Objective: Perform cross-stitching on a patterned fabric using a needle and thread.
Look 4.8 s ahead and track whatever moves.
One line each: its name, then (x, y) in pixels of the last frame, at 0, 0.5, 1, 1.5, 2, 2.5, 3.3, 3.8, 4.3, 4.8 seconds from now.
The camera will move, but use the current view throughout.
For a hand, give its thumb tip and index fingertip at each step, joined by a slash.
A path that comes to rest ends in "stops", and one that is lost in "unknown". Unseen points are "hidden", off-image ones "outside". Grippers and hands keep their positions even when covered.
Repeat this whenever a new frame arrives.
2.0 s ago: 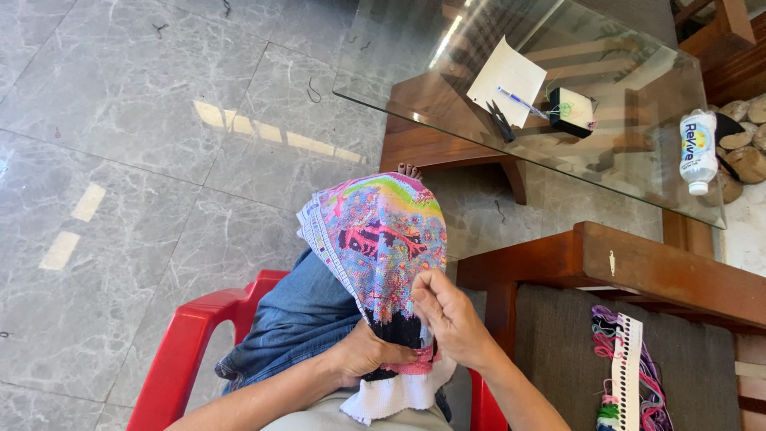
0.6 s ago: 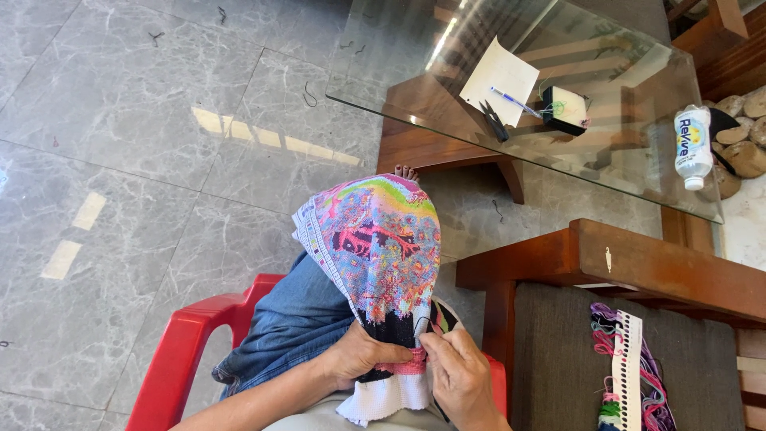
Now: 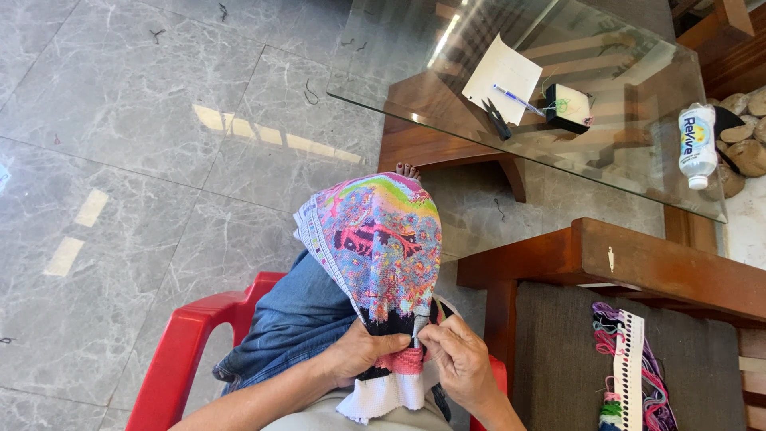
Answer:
needle with black thread: (416, 336) (414, 338) (409, 338) (405, 387) (426, 344) (425, 343) (421, 340) (415, 338) (419, 336) (405, 320)
left hand: (409, 339)/(414, 319) (419, 354)/(425, 324) (426, 355)/(429, 323) (420, 358)/(426, 329) (419, 357)/(425, 329) (419, 357)/(422, 329) (413, 336)/(417, 319) (409, 340)/(415, 326) (420, 355)/(423, 325) (417, 355)/(420, 322)
right hand: (424, 338)/(422, 336) (426, 342)/(423, 332) (420, 337)/(414, 333) (392, 426)/outside (433, 350)/(431, 339) (436, 348)/(430, 339) (430, 345)/(426, 339) (423, 343)/(421, 342) (427, 342)/(427, 341) (413, 327)/(413, 325)

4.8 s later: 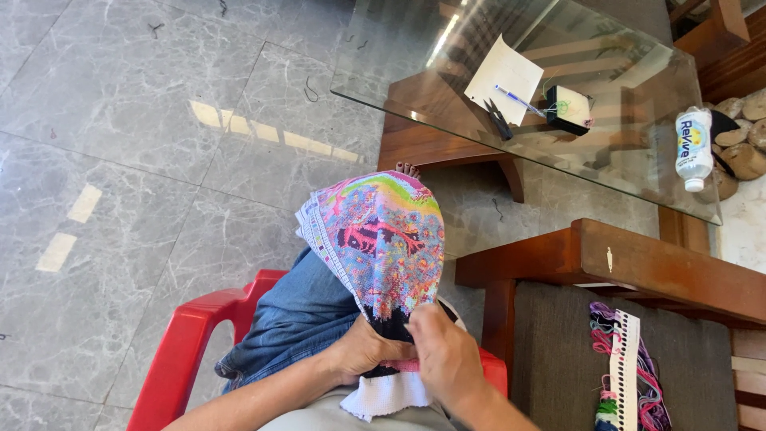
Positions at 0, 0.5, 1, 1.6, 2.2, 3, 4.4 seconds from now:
needle with black thread: (408, 318) (436, 300) (423, 334) (423, 334) (417, 332) (407, 346) (428, 339)
left hand: (421, 352)/(423, 320) (415, 355)/(419, 324) (417, 343)/(421, 316) (418, 342)/(421, 316) (410, 337)/(414, 317) (422, 352)/(410, 336) (422, 352)/(422, 324)
right hand: (416, 325)/(416, 323) (451, 283)/(446, 291) (432, 340)/(427, 330) (437, 338)/(427, 331) (426, 334)/(422, 330) (414, 358)/(414, 355) (440, 344)/(431, 341)

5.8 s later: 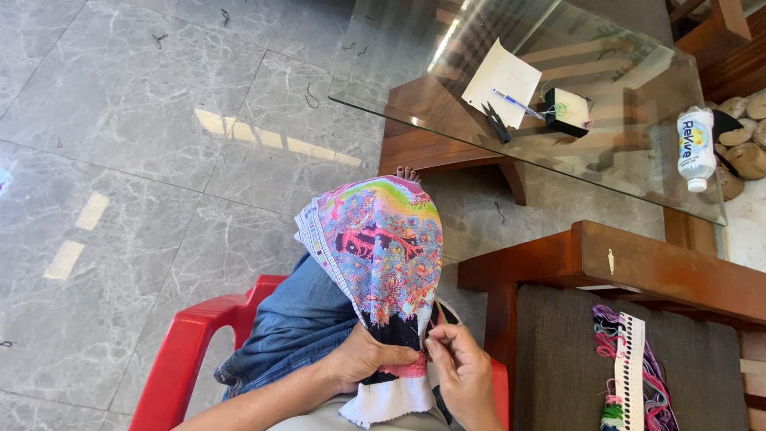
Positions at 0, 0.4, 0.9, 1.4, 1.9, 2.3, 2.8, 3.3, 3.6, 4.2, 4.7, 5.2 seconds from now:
needle with black thread: (419, 335) (408, 324) (431, 287) (416, 340) (417, 339) (417, 339) (414, 335) (416, 337) (412, 337) (411, 367) (425, 344) (423, 343)
left hand: (419, 358)/(423, 325) (420, 354)/(420, 324) (413, 358)/(419, 328) (412, 348)/(418, 324) (414, 349)/(418, 323) (415, 350)/(418, 322) (406, 337)/(413, 319) (412, 347)/(418, 328) (417, 353)/(421, 322) stops
right hand: (431, 343)/(429, 340) (416, 337)/(415, 329) (441, 264)/(437, 272) (425, 343)/(418, 335) (425, 345)/(421, 334) (437, 344)/(420, 335) (425, 340)/(419, 333) (427, 340)/(425, 336) (424, 344)/(421, 331) (409, 395)/(405, 400) (431, 351)/(427, 342) (434, 349)/(428, 338)

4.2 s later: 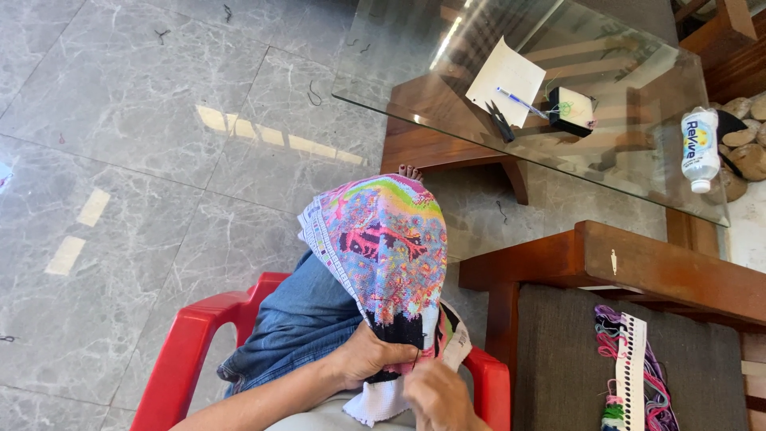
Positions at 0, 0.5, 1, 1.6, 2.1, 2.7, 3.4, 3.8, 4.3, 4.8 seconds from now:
needle with black thread: (413, 366) (428, 344) (426, 342) (425, 341) (424, 339) (417, 338) (418, 335) (417, 330) (409, 309) (428, 313)
left hand: (420, 354)/(419, 331) (419, 354)/(423, 327) (418, 355)/(422, 327) (421, 355)/(422, 325) (417, 341)/(418, 321) (409, 334)/(416, 328) (417, 343)/(421, 324) (420, 352)/(423, 324) (420, 356)/(418, 329) (416, 356)/(421, 331)
right hand: (411, 394)/(407, 399) (434, 351)/(430, 341) (437, 348)/(431, 337) (437, 345)/(427, 341) (435, 344)/(428, 339) (424, 343)/(421, 339) (426, 339)/(425, 340) (423, 338)/(427, 328) (413, 306)/(413, 317) (439, 323)/(429, 326)

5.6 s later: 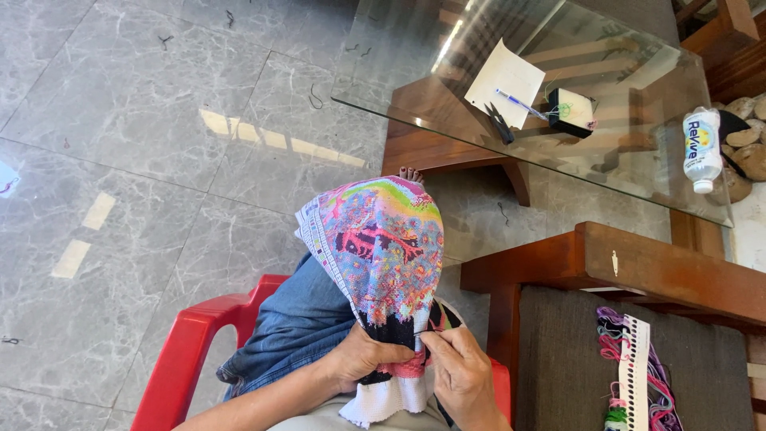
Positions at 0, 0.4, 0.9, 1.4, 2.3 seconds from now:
needle with black thread: (420, 339) (418, 334) (415, 335) (416, 336) (400, 350)
left hand: (416, 356)/(420, 324) (409, 340)/(411, 318) (414, 342)/(417, 321) (420, 351)/(421, 325) (417, 364)/(409, 344)
right hand: (434, 344)/(425, 334) (434, 338)/(423, 331) (426, 338)/(422, 333) (420, 345)/(421, 331) (404, 350)/(402, 351)

